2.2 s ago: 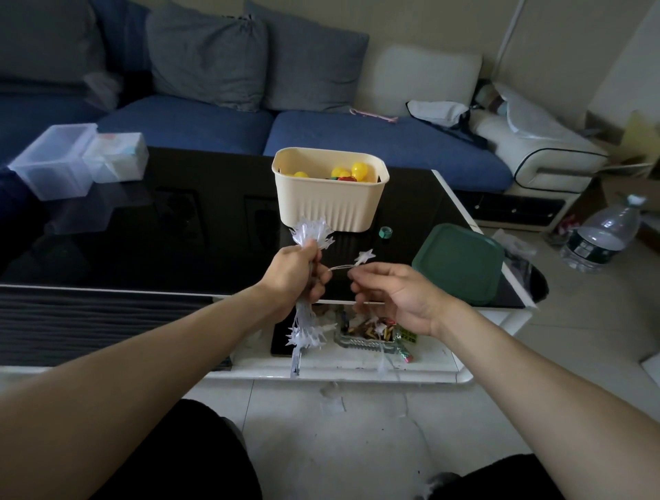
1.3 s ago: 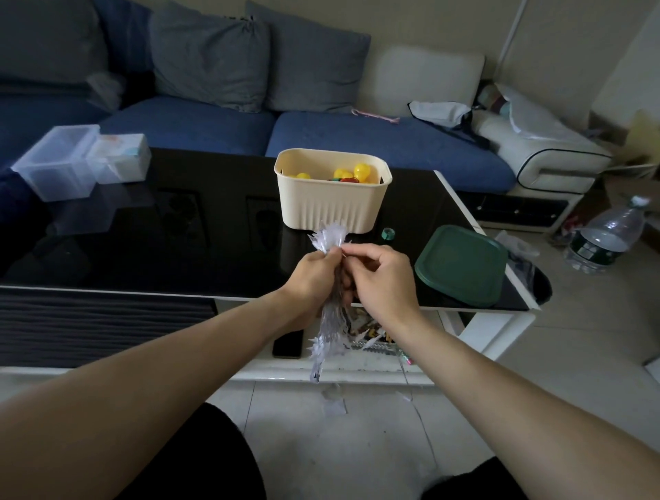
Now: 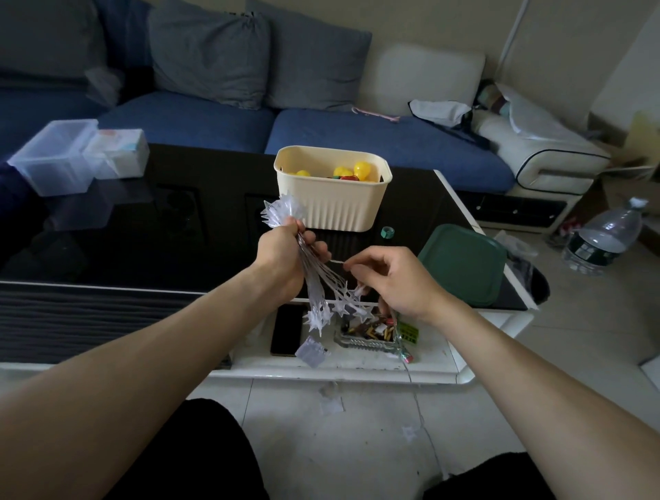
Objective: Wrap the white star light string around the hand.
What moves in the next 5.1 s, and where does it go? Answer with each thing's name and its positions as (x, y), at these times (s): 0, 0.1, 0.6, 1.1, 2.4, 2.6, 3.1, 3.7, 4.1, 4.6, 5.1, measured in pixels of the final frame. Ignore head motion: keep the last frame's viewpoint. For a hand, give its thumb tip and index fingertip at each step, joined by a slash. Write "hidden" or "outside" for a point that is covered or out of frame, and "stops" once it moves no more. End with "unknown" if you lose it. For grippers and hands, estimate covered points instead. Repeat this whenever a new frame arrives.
white star light string: (310, 266) (312, 267) (326, 276) (308, 273) (328, 293) (338, 312) (324, 305) (334, 307) (341, 301) (334, 294) (316, 274)
left hand: (293, 221)/(303, 229) (297, 221)/(307, 230) (319, 231)/(331, 245) (295, 226)/(309, 238) (331, 245)/(342, 263) (349, 265)/(363, 290) (337, 250)/(339, 268) (357, 262)/(357, 286) (359, 253)/(356, 276) (348, 248)/(348, 273) (318, 235)/(324, 253)
right hand: (353, 267)/(345, 267) (354, 274)/(352, 273) (365, 277)/(370, 276) (365, 296)/(369, 306) (352, 283)/(362, 291) (343, 293)/(348, 293) (361, 296)/(370, 303) (361, 271)/(361, 279) (364, 249)/(367, 272) (358, 251)/(353, 256) (335, 295)/(343, 290)

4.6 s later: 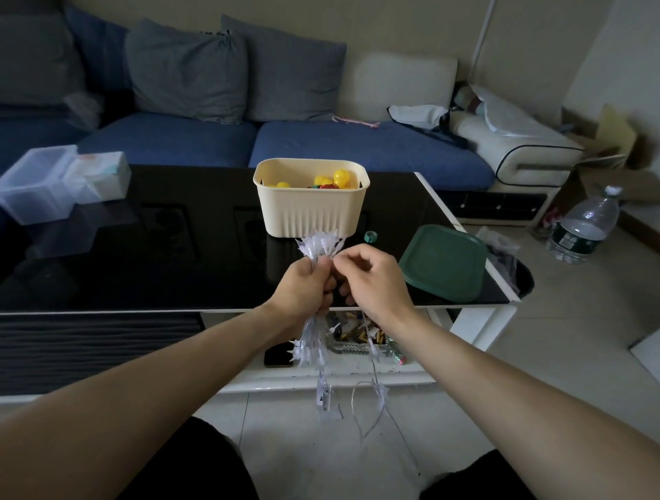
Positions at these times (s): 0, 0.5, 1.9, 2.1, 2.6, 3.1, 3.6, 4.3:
white star light string: (316, 301) (297, 283) (277, 283) (275, 282) (285, 290) (301, 291) (312, 284) (359, 298)
left hand: (327, 255)/(327, 280) (297, 245)/(304, 262) (277, 250)/(277, 252) (273, 247)/(274, 250) (289, 252)/(292, 260) (303, 252)/(310, 260) (308, 247)/(314, 249) (370, 262)/(386, 287)
right hand: (336, 258)/(332, 263) (317, 302)/(324, 297) (381, 295)/(399, 315) (400, 340)/(410, 339) (432, 323)/(440, 324) (445, 348)/(457, 338) (454, 353)/(459, 357) (391, 303)/(391, 303)

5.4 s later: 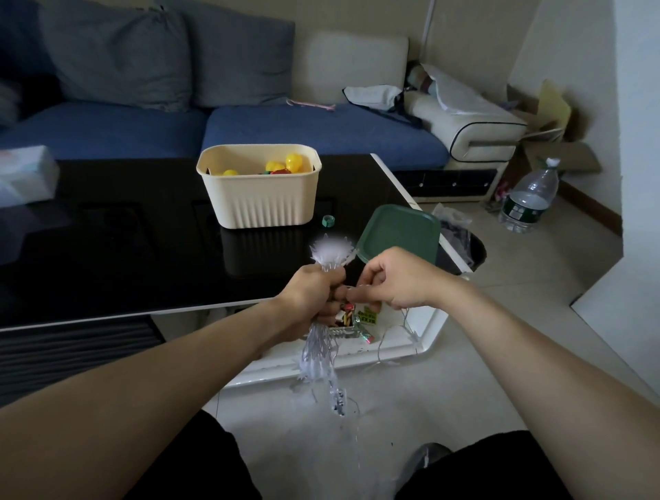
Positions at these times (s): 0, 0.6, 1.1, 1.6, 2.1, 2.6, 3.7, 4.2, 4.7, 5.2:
white star light string: (324, 307) (329, 296) (329, 292) (294, 283) (298, 277) (273, 280) (316, 298) (309, 308) (301, 299) (319, 299)
left hand: (342, 273)/(336, 288) (333, 254)/(348, 268) (329, 243)/(345, 264) (292, 250)/(304, 256) (285, 240)/(301, 251) (267, 240)/(277, 253) (319, 255)/(334, 274) (328, 269)/(331, 287) (310, 259)/(310, 271) (328, 253)/(341, 281)
right hand: (342, 296)/(361, 296) (341, 252)/(326, 232) (337, 245)/(323, 231) (320, 285)/(322, 268) (339, 308)/(348, 321) (374, 288)/(388, 297) (330, 283)/(337, 276) (324, 280)/(331, 297) (345, 275)/(336, 271) (332, 256)/(338, 259)

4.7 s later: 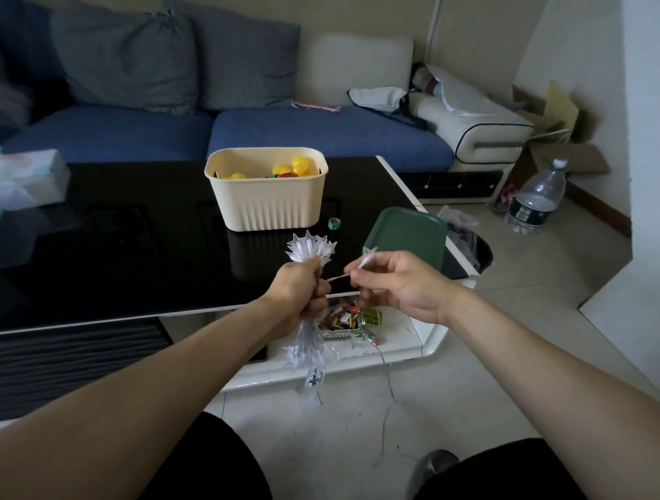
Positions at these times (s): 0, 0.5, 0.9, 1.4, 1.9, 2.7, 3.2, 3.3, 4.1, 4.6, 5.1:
white star light string: (308, 302) (327, 302) (320, 297) (305, 285) (293, 271) (281, 281) (309, 283) (316, 286) (305, 295) (320, 299) (313, 287)
left hand: (317, 263)/(318, 275) (335, 257)/(348, 284) (333, 257)/(338, 277) (308, 245)/(315, 262) (282, 231)/(295, 239) (288, 246)/(287, 248) (322, 248)/(325, 263) (325, 251)/(331, 267) (321, 267)/(313, 274) (338, 261)/(341, 281) (323, 251)/(329, 276)
right hand: (352, 279)/(344, 275) (339, 260)/(346, 263) (343, 255)/(339, 256) (326, 282)/(321, 253) (346, 323)/(341, 312) (382, 309)/(387, 308) (355, 295)/(361, 300) (346, 300)/(348, 306) (342, 295)/(342, 283) (344, 265)/(352, 259) (336, 266)/(328, 253)

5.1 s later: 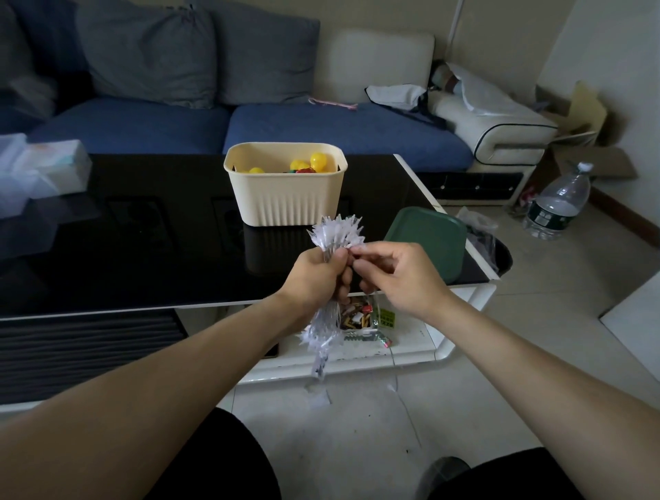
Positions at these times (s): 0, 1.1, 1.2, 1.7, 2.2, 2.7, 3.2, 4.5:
white star light string: (331, 286) (311, 267) (309, 271) (297, 281) (327, 285) (341, 312) (323, 284) (333, 288)
left hand: (342, 249)/(349, 275) (299, 229)/(305, 231) (300, 235)/(301, 238) (286, 249)/(286, 251) (326, 242)/(337, 257) (364, 276)/(381, 294) (324, 240)/(324, 249) (337, 242)/(353, 264)
right hand: (356, 265)/(348, 251) (348, 314)/(350, 310) (352, 313)/(356, 313) (406, 268)/(409, 286) (357, 287)/(357, 297) (356, 298)/(362, 307) (364, 300)/(361, 300) (347, 266)/(335, 240)

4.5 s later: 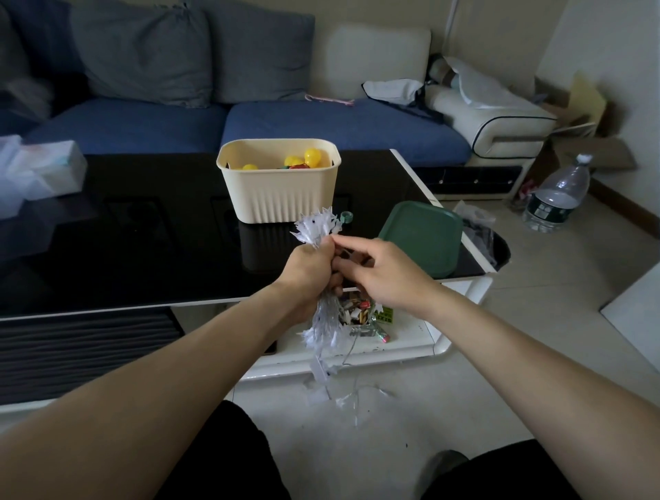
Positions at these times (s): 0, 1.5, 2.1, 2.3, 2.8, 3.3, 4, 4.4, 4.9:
white star light string: (326, 282) (324, 269) (305, 257) (299, 263) (308, 271) (347, 299) (328, 292) (338, 291) (344, 287)
left hand: (329, 237)/(345, 259) (325, 226)/(333, 241) (277, 214)/(296, 225) (276, 213)/(290, 228) (307, 217)/(316, 238) (353, 254)/(366, 284) (339, 242)/(341, 262) (358, 245)/(354, 273) (359, 242)/(358, 269)
right hand: (339, 260)/(327, 235) (352, 277)/(352, 272) (382, 288)/(383, 288) (397, 306)/(412, 311) (377, 282)/(384, 291) (358, 290)/(368, 298) (376, 298)/(355, 265) (358, 247)/(369, 261) (358, 234)/(350, 233)

